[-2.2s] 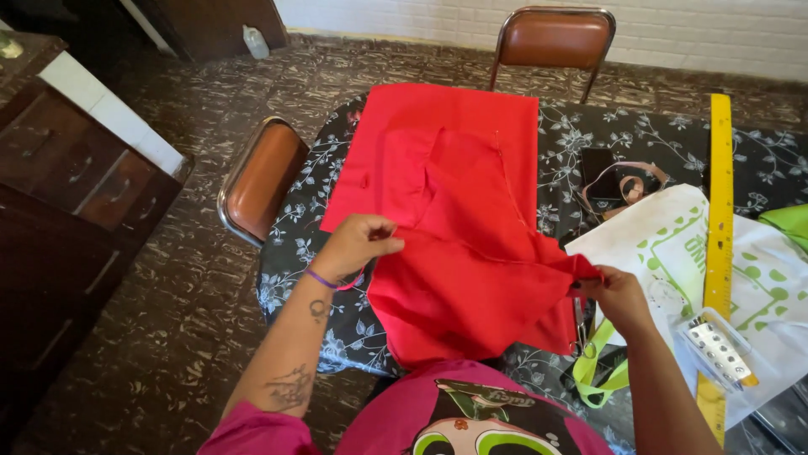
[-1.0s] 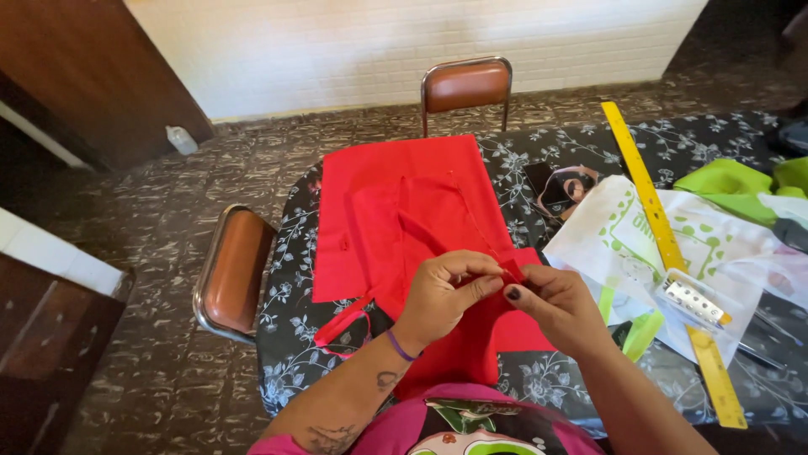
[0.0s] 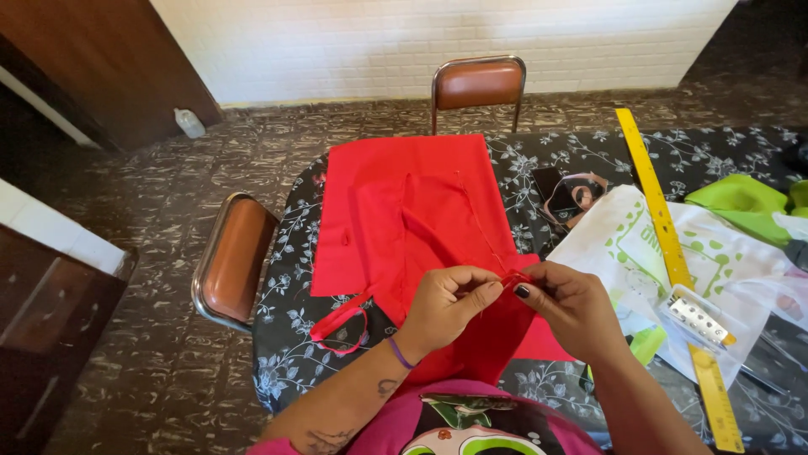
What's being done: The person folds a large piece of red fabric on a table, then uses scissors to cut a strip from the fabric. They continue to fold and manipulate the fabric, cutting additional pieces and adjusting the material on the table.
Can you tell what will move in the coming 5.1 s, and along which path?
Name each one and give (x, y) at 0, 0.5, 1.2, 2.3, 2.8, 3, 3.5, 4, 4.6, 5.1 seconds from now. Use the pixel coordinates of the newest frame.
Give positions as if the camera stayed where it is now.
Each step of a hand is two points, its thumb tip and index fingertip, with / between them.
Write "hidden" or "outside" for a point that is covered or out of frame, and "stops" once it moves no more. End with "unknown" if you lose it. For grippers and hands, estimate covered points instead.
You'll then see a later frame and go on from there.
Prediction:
red fabric piece with straps: (439, 257) (442, 249) (438, 250) (438, 246) (442, 248) (444, 248) (476, 312) (494, 273) (482, 284) (461, 281)
left hand: (499, 284)/(504, 285) (484, 265)/(487, 262) (499, 274)/(500, 272) (494, 267)/(503, 266) (492, 282)/(501, 265) (497, 282)/(500, 274) (524, 241)/(507, 236) (415, 266)/(414, 267) (333, 288)/(341, 277) (339, 249)/(325, 250)
right hand: (519, 288)/(514, 285) (519, 281)/(519, 276) (517, 270)/(512, 283) (508, 277)/(510, 269) (519, 280)/(525, 272) (527, 267)/(534, 257) (538, 220)/(543, 210) (669, 165)/(685, 161) (785, 205)/(784, 201) unknown

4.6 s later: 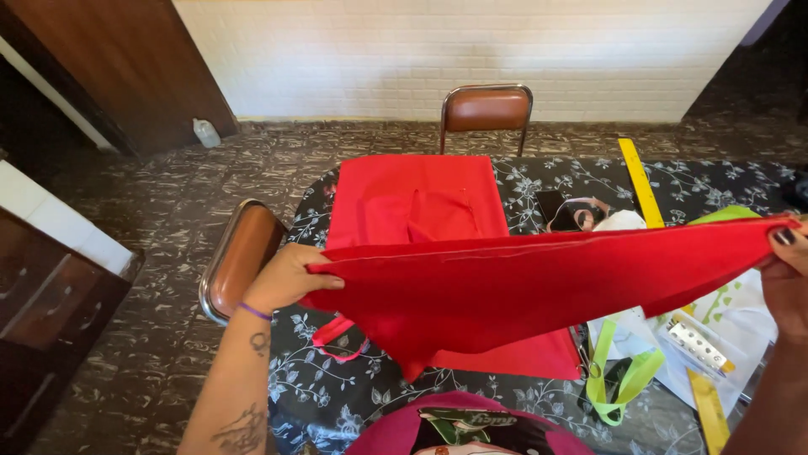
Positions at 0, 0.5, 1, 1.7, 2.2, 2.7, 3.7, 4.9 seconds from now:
red fabric piece with straps: (486, 288) (466, 285) (461, 283) (463, 300) (466, 309) (468, 304) (458, 282) (447, 279)
left hand: (343, 284)/(352, 274) (350, 248)/(337, 249) (348, 245)/(322, 253) (347, 264)/(337, 261) (377, 281)/(369, 280) (389, 284)/(385, 279) (462, 307)/(465, 309) (361, 197)/(365, 188)

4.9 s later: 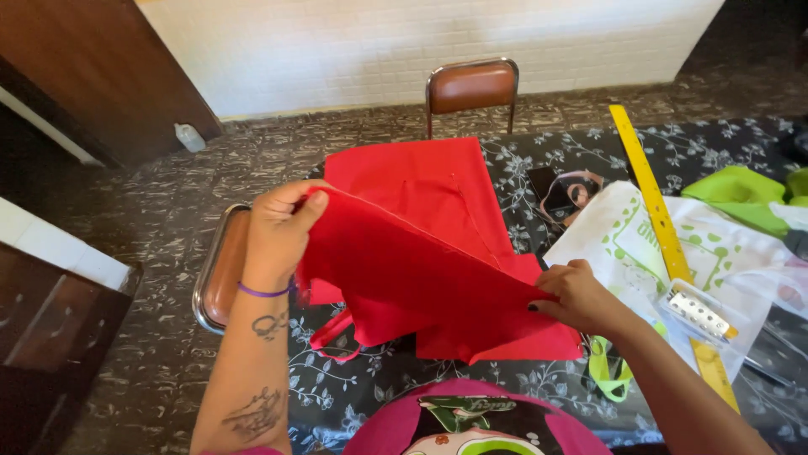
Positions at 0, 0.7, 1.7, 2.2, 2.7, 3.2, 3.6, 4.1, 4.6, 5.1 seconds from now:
red fabric piece with straps: (423, 265) (432, 281) (426, 298) (432, 299) (432, 296) (432, 292) (433, 287) (448, 285) (474, 280) (487, 272)
left hand: (325, 193)/(329, 183) (271, 230)/(277, 226) (308, 292)/(312, 286) (310, 298)/(317, 305) (332, 345)/(330, 330) (316, 315)/(317, 306) (321, 347)/(324, 338) (546, 365)/(552, 323) (564, 341)/(569, 347) (585, 331)/(591, 333)
right hand: (532, 307)/(542, 307) (587, 304)/(583, 295) (577, 320)/(581, 316) (584, 319)/(583, 315) (616, 303)/(610, 298) (618, 299)/(615, 292) (574, 328)/(563, 308) (563, 333)/(554, 322) (602, 330)/(597, 323) (636, 317)/(629, 310)

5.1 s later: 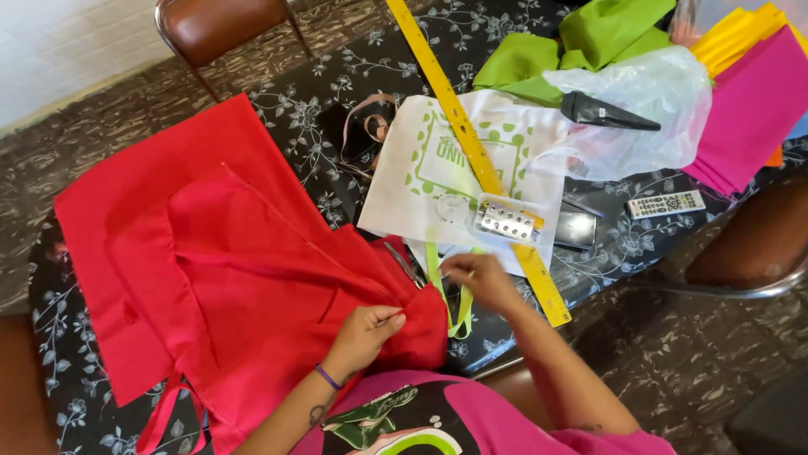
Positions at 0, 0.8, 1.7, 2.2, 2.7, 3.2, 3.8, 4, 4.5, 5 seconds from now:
red fabric piece with straps: (271, 310) (283, 303) (276, 317) (268, 320) (271, 318) (270, 318) (271, 320) (269, 321) (266, 328) (246, 347)
left hand: (400, 318)/(409, 312) (394, 297)/(400, 294) (388, 303)/(387, 289) (384, 307)/(388, 289) (382, 332)/(391, 306) (395, 329)/(389, 301) (391, 327)/(398, 300) (390, 324)/(398, 297) (381, 326)/(397, 302) (333, 353)/(318, 336)
right hand: (444, 275)/(438, 269) (498, 226)/(494, 227) (406, 298)/(396, 303) (404, 303)/(396, 308) (406, 309)/(394, 313) (401, 315)/(391, 314) (406, 316)/(394, 303) (407, 323)/(396, 299) (395, 319)/(378, 286) (368, 301)/(368, 287)

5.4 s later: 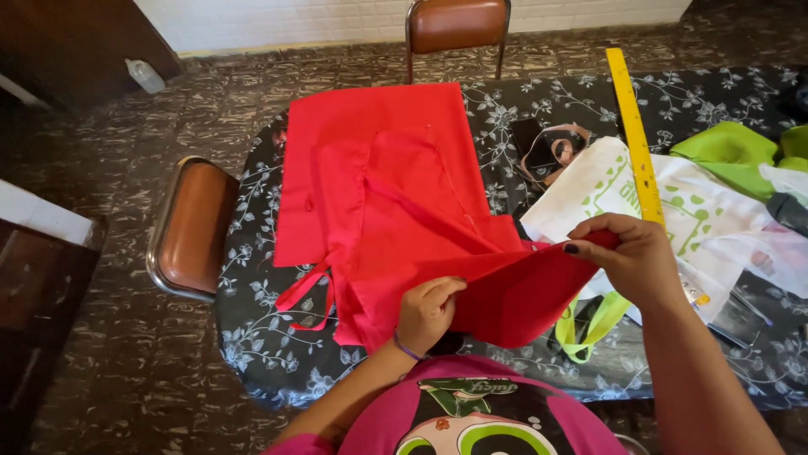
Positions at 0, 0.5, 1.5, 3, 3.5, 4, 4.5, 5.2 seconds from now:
red fabric piece with straps: (423, 253) (403, 254) (425, 245) (428, 222) (425, 222) (423, 223) (418, 221) (413, 236)
left hand: (451, 290)/(464, 286) (430, 292)/(439, 289) (430, 281)/(435, 275) (448, 255)/(446, 260) (442, 254)/(438, 258) (442, 251)/(435, 256) (455, 253)/(455, 255) (463, 286)/(465, 284)
right hand: (571, 242)/(575, 238) (556, 250)/(558, 246) (570, 262)/(577, 252) (591, 256)/(599, 259) (582, 256)/(586, 260) (581, 259)/(588, 262) (522, 253)/(517, 255) (479, 288)/(480, 291)

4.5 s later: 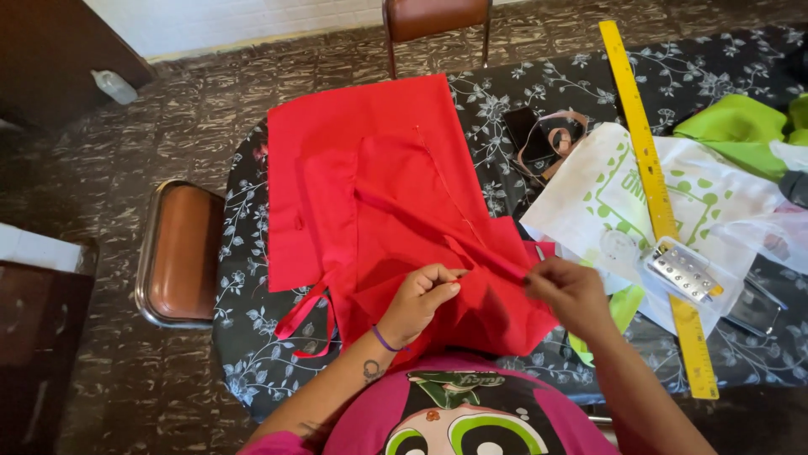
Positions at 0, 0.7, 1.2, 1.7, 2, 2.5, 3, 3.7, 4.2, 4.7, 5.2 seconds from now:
red fabric piece with straps: (417, 253) (414, 274) (415, 274) (416, 274) (416, 273) (413, 282) (391, 299) (383, 335) (383, 349) (382, 338) (390, 339)
left hand: (459, 285)/(460, 286) (472, 328)/(473, 324) (467, 323)/(468, 317) (469, 321)/(477, 320) (472, 317)/(480, 317) (473, 320)/(480, 316) (460, 364)/(455, 318) (375, 335)/(387, 329) (364, 368)/(367, 365) (389, 409)/(421, 378) (406, 389)/(451, 398)
right hand: (530, 279)/(525, 280) (489, 324)/(490, 327) (497, 308)/(492, 311) (491, 307)/(488, 313) (485, 309)/(481, 316) (469, 356)/(461, 305) (456, 349)/(458, 344) (493, 324)/(497, 333) (500, 335)/(487, 325) (493, 366)/(473, 358) (487, 381)/(475, 381)

